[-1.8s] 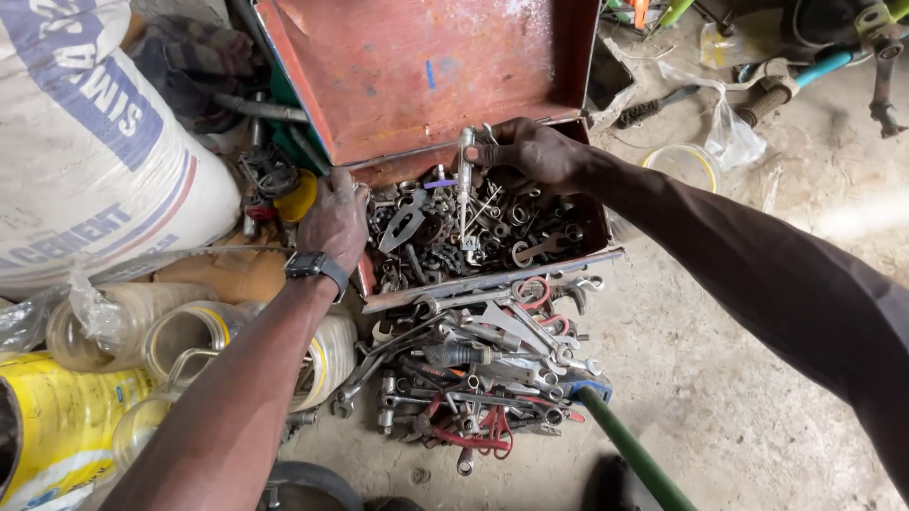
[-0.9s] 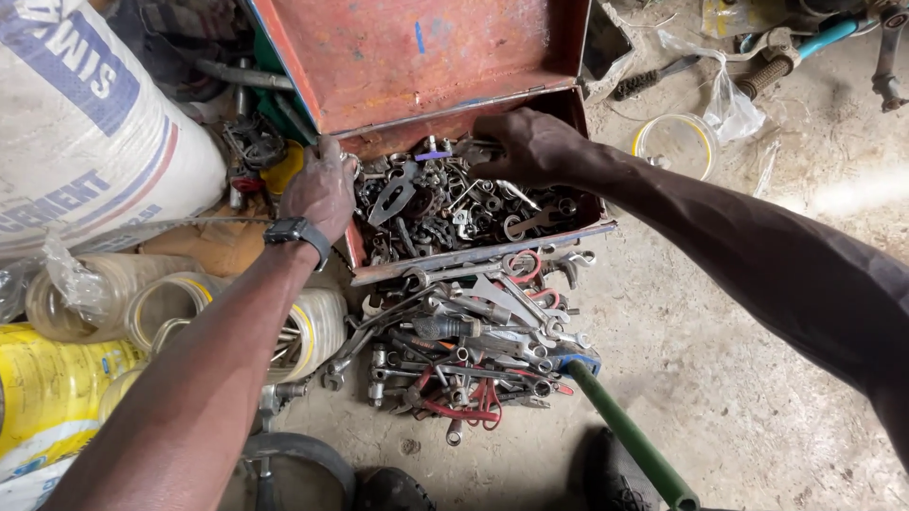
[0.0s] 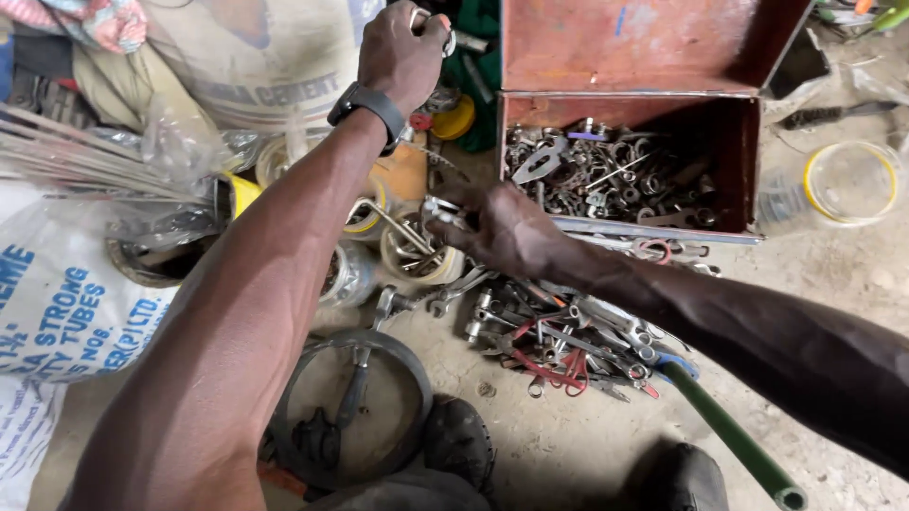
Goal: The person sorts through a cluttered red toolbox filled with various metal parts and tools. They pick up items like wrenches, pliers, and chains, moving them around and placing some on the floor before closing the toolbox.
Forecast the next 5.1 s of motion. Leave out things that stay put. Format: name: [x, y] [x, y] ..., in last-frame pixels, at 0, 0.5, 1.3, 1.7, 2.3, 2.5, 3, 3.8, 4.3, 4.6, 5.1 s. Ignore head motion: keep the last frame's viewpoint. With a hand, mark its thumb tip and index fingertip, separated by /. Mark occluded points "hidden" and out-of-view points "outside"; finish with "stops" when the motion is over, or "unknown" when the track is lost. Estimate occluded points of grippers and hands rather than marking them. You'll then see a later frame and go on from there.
bunch of small silver wrenches: [438, 31] [473, 57] [558, 166] [579, 167] [579, 167] [599, 163] [540, 147] [536, 111] [532, 130] [538, 134] [539, 140]
left hand: [442, 16]/[435, 29] [465, 42]/[455, 49] [595, 136]/[595, 152] [610, 135]/[619, 165] [613, 124]/[615, 136] [635, 135]/[621, 154] [556, 125]/[556, 157] [544, 121]/[517, 113] [538, 133]/[516, 162] [556, 133]/[509, 160] [557, 150]/[507, 182]
right hand: [443, 206]/[449, 204] [473, 194]/[468, 186] [679, 158]/[649, 156] [674, 170]/[646, 154] [648, 174]/[632, 150] [637, 163]/[635, 153] [636, 213]/[626, 211] [649, 184]/[642, 183] [679, 205]/[676, 203] [613, 264]/[611, 258] [586, 305]/[593, 281]

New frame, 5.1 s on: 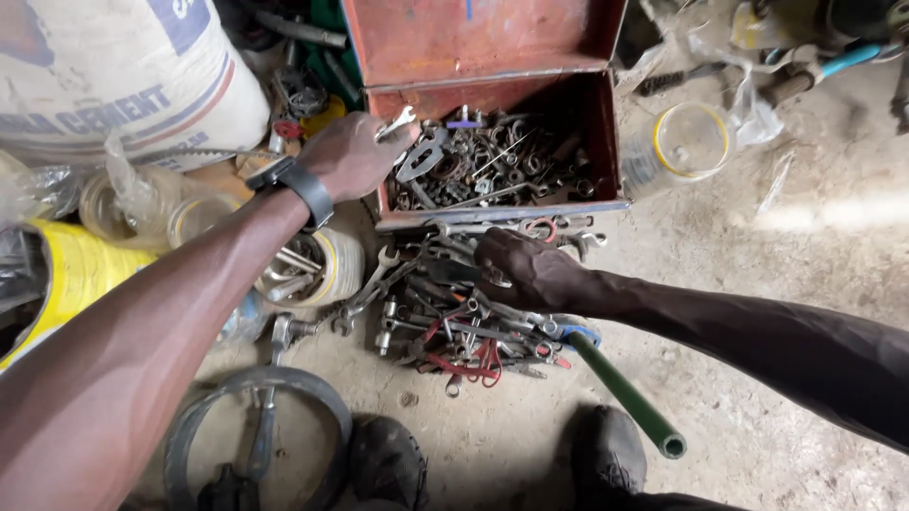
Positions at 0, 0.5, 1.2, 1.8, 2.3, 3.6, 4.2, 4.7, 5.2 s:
red-handled scissors: [546, 236] [546, 236] [546, 236] [546, 236] [546, 236] [546, 236] [536, 301] [530, 346] [504, 390]
grey-handled screwdriver: [462, 270] [480, 180] stops
silver tubular socket spanner: hidden hidden [476, 189] [499, 191] stops
left hand: [417, 132]/[373, 172] [408, 119]/[372, 163] [412, 123]/[376, 146] [407, 135]/[374, 170] [412, 132]/[378, 168] [413, 140]/[378, 164] [415, 142]/[384, 160] [419, 139]/[384, 160] [416, 137]/[375, 166]
right hand: [480, 284]/[485, 259] [488, 215]/[492, 206] [492, 222]/[494, 206] [515, 256]/[533, 231] [547, 265]/[536, 248] [522, 247]/[514, 231] [490, 282]/[497, 255] [511, 284]/[509, 275] [567, 118]/[561, 116]

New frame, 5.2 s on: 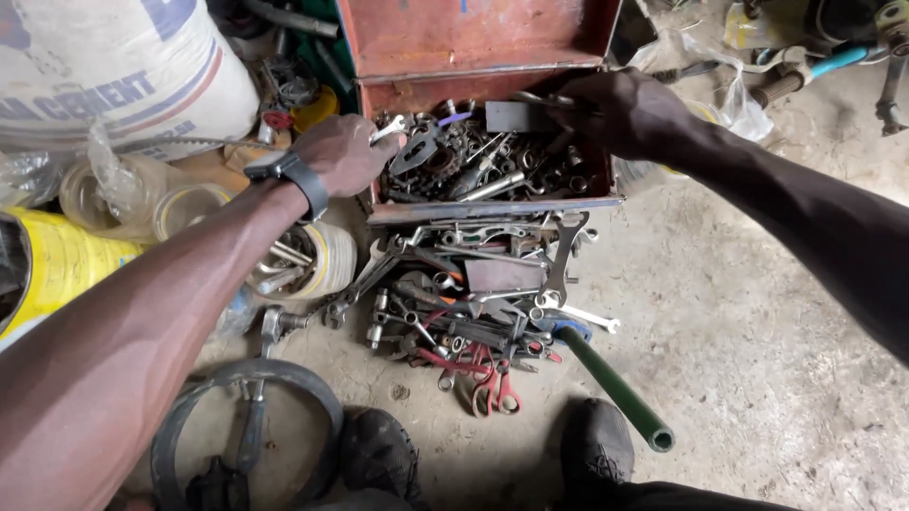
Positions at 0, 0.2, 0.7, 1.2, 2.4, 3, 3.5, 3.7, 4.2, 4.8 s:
bunch of small silver wrenches: [388, 131] [388, 135] [386, 131] [371, 129] [382, 119] [363, 113] [349, 125] [333, 120] [384, 128] [373, 121]
red pipe wrench: hidden hidden hidden hidden hidden [483, 267] [472, 104] [465, 106] [457, 128] [457, 128]
pinkish rectangular plate: [503, 275] [503, 275] [493, 276] [504, 274] [484, 125] [484, 125] [484, 125] hidden hidden hidden
left hand: [407, 131]/[365, 159] [402, 138]/[362, 163] [400, 149]/[366, 154] [390, 138]/[354, 152] [393, 119]/[349, 148] [377, 114]/[334, 151] [358, 131]/[330, 163] [342, 136]/[313, 163] [392, 143]/[363, 167] [387, 135]/[351, 161]
right hand: [558, 114]/[553, 112] [542, 202]/[531, 206] [492, 297]/[475, 261] [514, 287]/[508, 274] [498, 249]/[493, 245] [523, 292]/[498, 256] [505, 169]/[499, 124] [506, 142]/[492, 113] [507, 280]/[500, 267] [483, 336]/[503, 289]

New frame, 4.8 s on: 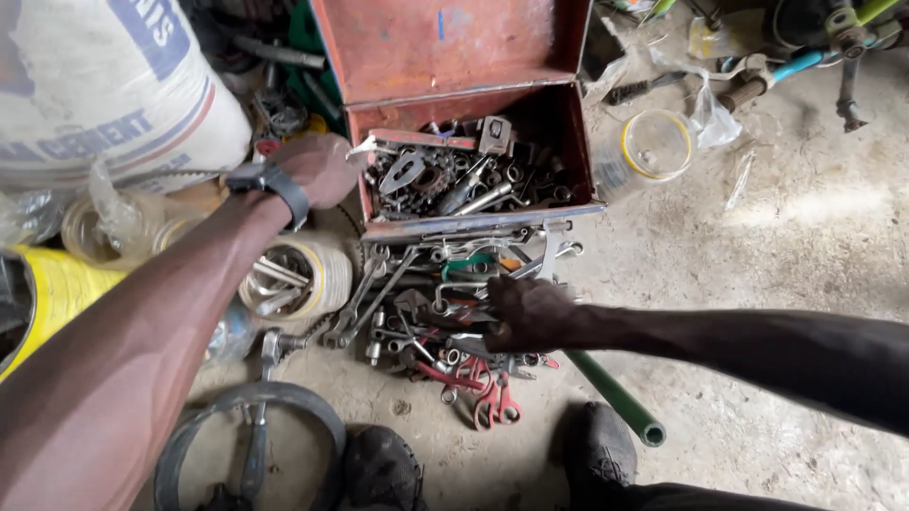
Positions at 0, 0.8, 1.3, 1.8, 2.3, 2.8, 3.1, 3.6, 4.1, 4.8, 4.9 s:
bunch of small silver wrenches: [362, 148] [350, 159] [364, 160] [350, 162] [352, 163] [355, 161] [356, 163] [361, 164] [375, 158] [358, 162] [357, 157]
green-handled pliers: [466, 264] [466, 264] [463, 269] [496, 197] [493, 188] stops
flat double-ended cone spanner: [551, 253] [551, 253] [551, 253] [551, 253] [523, 281] [525, 229] [498, 163] [476, 213] stops
large adjustable wrench: hidden [436, 320] [436, 320] [436, 320] [436, 320] [436, 320] [436, 320] [436, 320] [459, 315] [506, 144] [484, 152]
left hand: [376, 160]/[343, 186] [359, 160]/[328, 185] [370, 173]/[343, 188] [356, 173]/[330, 187] [357, 170]/[331, 178] [359, 171]/[335, 184] [363, 171]/[334, 187] [370, 168]/[329, 196] [387, 165]/[345, 185] [369, 164]/[327, 193] [366, 164]/[327, 190]
right hand: [478, 347]/[496, 301] [475, 198]/[479, 188] [470, 300]/[495, 274] [537, 204]/[538, 177] [519, 271]/[505, 261] [526, 242]/[506, 220] [499, 176]/[499, 150] [485, 240]/[489, 246] [488, 338]/[463, 304] [546, 125]/[559, 152] [534, 138]/[541, 155]

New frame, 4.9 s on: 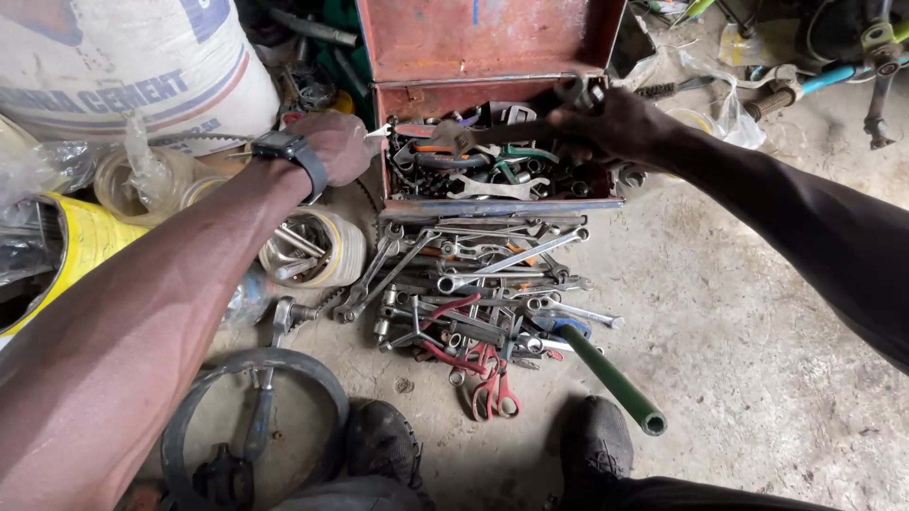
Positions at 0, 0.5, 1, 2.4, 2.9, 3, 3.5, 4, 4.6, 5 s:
bunch of small silver wrenches: [378, 133] [390, 135] [402, 138] [374, 105] [383, 128] [386, 125] [411, 123] [397, 112] [476, 149] [482, 164]
green-handled hammer: [606, 373] [606, 373] [606, 373] [477, 183] [480, 188] [495, 185] stops
large adjustable wrench: [504, 133] [468, 162] [468, 162] [468, 162] [468, 162] [468, 162] [468, 162] [468, 162] hidden hidden
long offset ring spanner: [513, 260] [513, 260] [513, 260] [513, 260] [513, 260] [513, 260] [537, 256] [536, 126] [532, 101] [532, 101]
left hand: [387, 141]/[347, 165] [399, 142]/[353, 166] [411, 144]/[366, 163] [382, 115]/[352, 132] [395, 131]/[357, 156] [399, 132]/[362, 162] [419, 130]/[380, 153] [402, 112]/[366, 139] [484, 133]/[466, 145] [490, 166]/[468, 161]
right hand: [554, 125]/[560, 142] [565, 233]/[566, 240] [556, 329]/[584, 328] [516, 181]/[505, 174] [521, 181]/[509, 177] [507, 213]/[490, 208] [519, 263]/[505, 259] [515, 126]/[512, 120] [550, 213]/[538, 195] [549, 253]/[561, 246]

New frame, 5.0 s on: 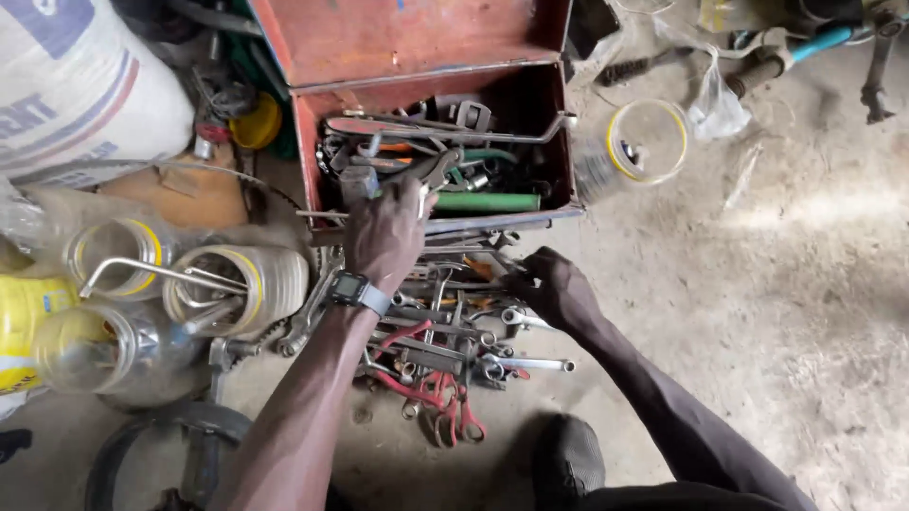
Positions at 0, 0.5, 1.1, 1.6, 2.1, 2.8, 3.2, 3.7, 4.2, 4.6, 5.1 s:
bunch of small silver wrenches: [423, 196] [375, 170] [405, 166] [350, 152] [316, 150] [293, 172] [349, 177] [322, 169] [318, 168] [316, 170] [299, 162]
dark combination wrench: [476, 258] [472, 159] [430, 175] stops
orange-handled tool and file bunch: hidden hidden hidden hidden hidden [441, 303] [441, 303] [434, 299] [428, 292] [434, 298] [469, 168]
left hand: [432, 199]/[408, 192] [382, 174]/[365, 194] [419, 167]/[395, 171] [366, 140]/[352, 146] [310, 151]/[324, 177] [298, 171]/[308, 183] [354, 182]/[361, 209] [324, 172]/[349, 204] [320, 170]/[341, 189] [317, 170]/[340, 191] [297, 163]/[314, 177]
right hand: [506, 288]/[521, 277] [517, 188]/[535, 163] [496, 260]/[507, 237] [608, 192]/[620, 176] [533, 161]/[519, 125] [499, 173]/[483, 155] [500, 305]/[491, 294] [485, 321]/[485, 312] [481, 307]/[485, 294] [494, 321]/[504, 315] [572, 245]/[587, 247]

